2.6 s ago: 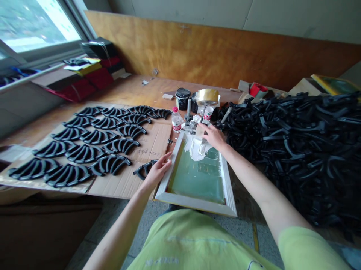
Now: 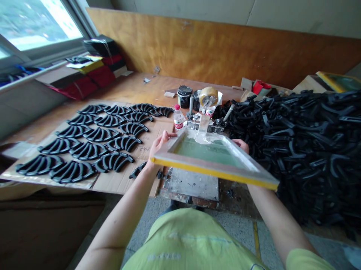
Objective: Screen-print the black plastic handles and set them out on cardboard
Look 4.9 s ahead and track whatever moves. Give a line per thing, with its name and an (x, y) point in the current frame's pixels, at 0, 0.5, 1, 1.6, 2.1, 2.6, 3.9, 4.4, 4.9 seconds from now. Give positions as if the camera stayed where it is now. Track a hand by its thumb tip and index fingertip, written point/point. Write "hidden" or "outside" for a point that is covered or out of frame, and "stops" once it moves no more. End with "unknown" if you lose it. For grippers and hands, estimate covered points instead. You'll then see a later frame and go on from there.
screen-printing frame with green mesh: (208, 156) (199, 169) (199, 168) (205, 161) (215, 130) stops
small wooden squeegee: (204, 124) (202, 141) (199, 153) (204, 122) stops
black plastic handle: hidden hidden hidden hidden (194, 155) (131, 184) (129, 180) stops
black plastic handle: hidden hidden hidden hidden hidden (249, 170) (204, 155) stops
left hand: (168, 132)/(176, 137) (177, 161)/(175, 155) (177, 161)/(175, 156) (171, 140)/(177, 142) (190, 158)/(194, 162) (135, 182)/(140, 188) (141, 181)/(139, 177) (144, 177)/(143, 174) (146, 174)/(144, 175)
right hand: (231, 142)/(227, 140) (201, 143)/(200, 143) (203, 155)/(201, 156) (221, 125)/(221, 119) (197, 164)/(196, 162) (252, 171)/(256, 170) (155, 169)/(154, 166) (153, 169)/(155, 166) (151, 177)/(154, 168)

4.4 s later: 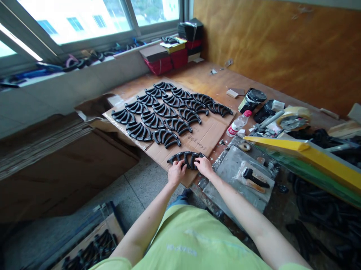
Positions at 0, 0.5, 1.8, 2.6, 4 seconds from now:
screen-printing frame with green mesh: (305, 161) (305, 161) (305, 161) (305, 161) (266, 199)
bunch of black plastic handles: (186, 158) (187, 156) (204, 123) (214, 113) (231, 123)
left hand: (186, 165)/(184, 161) (188, 164)/(184, 163) (200, 137)/(201, 137) (208, 117)/(209, 118) (244, 156)/(240, 157)
right hand: (195, 162)/(196, 160) (190, 168)/(194, 161) (201, 136)/(199, 135) (210, 119)/(209, 121) (294, 195)/(289, 185)

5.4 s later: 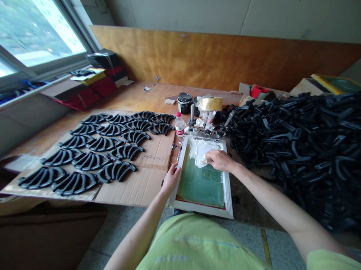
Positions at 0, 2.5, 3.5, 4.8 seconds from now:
screen-printing frame with green mesh: (203, 177) (208, 171) (203, 177) (222, 142)
small wooden squeegee: (205, 159) (207, 132) (204, 162) (212, 129)
left hand: (180, 168)/(179, 164) (175, 154)/(180, 153) (180, 170)/(178, 165) (160, 167)/(163, 177)

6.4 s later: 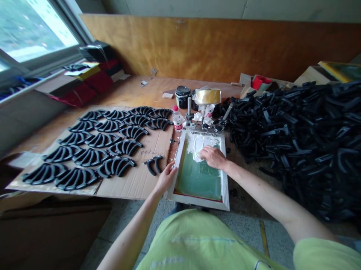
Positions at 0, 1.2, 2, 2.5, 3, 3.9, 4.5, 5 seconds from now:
screen-printing frame with green mesh: (201, 170) (221, 135) (221, 135) (221, 135) (206, 168) (201, 170) (210, 159) (220, 139)
small wooden squeegee: (200, 155) (210, 122) (210, 122) (210, 122) (210, 122) (199, 154) (203, 122) (203, 122)
black plastic handle: hidden (204, 155) (144, 169) hidden hidden (145, 171) stops
black plastic handle: hidden hidden (243, 151) (204, 155) hidden hidden hidden (188, 163)
left hand: (176, 167)/(175, 163) (175, 138)/(181, 139) (150, 172)/(150, 184) (165, 139)/(169, 143) (167, 151)/(174, 150) (177, 167)/(176, 163) (168, 141)/(175, 141) (190, 163)/(196, 168)
right hand: (206, 153)/(202, 155) (209, 158)/(208, 155) (242, 154)/(244, 152) (210, 158)/(205, 155) unknown

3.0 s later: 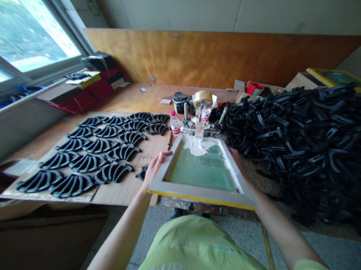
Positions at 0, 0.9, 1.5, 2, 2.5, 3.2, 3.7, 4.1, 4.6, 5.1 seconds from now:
screen-printing frame with green mesh: (201, 170) (198, 173) (205, 161) (216, 142) (216, 142) (224, 135) (203, 166) (199, 174) stops
small wooden squeegee: (199, 130) (193, 156) (196, 125) (196, 125) (196, 125) (196, 125) (196, 125) (196, 135) (195, 156) (196, 145)
black plastic handle: hidden hidden hidden (184, 166) (135, 183) hidden hidden (138, 181) stops
black plastic handle: hidden hidden hidden hidden (233, 165) (205, 159) hidden hidden hidden hidden
left hand: (164, 154)/(171, 154) (174, 171)/(173, 167) (164, 144)/(171, 145) (186, 166)/(193, 171) (139, 182)/(142, 193) (156, 123)/(164, 132) (167, 146)/(174, 148) (175, 167)/(173, 162) stops

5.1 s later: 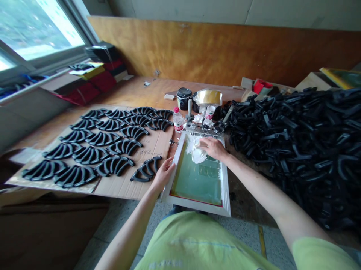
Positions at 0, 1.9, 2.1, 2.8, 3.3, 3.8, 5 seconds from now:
screen-printing frame with green mesh: (199, 173) (213, 135) (203, 165) (199, 171) (199, 172) (226, 137) (218, 127)
small wooden squeegee: (201, 146) (212, 128) (212, 128) (201, 161) (199, 149) (204, 122) hidden
left hand: (176, 164)/(174, 159) (164, 127)/(174, 128) (166, 149)/(175, 149) (175, 170)/(173, 164) (174, 170)/(172, 164) (166, 127)/(175, 129) unknown
right hand: (200, 149)/(197, 144) (207, 160)/(202, 158) unknown

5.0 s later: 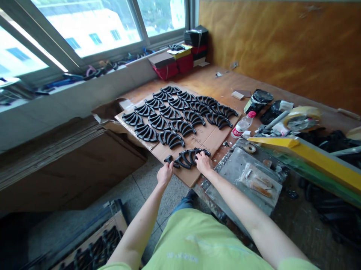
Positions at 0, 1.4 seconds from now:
right hand: (196, 160)/(196, 158) (202, 155)/(198, 153)

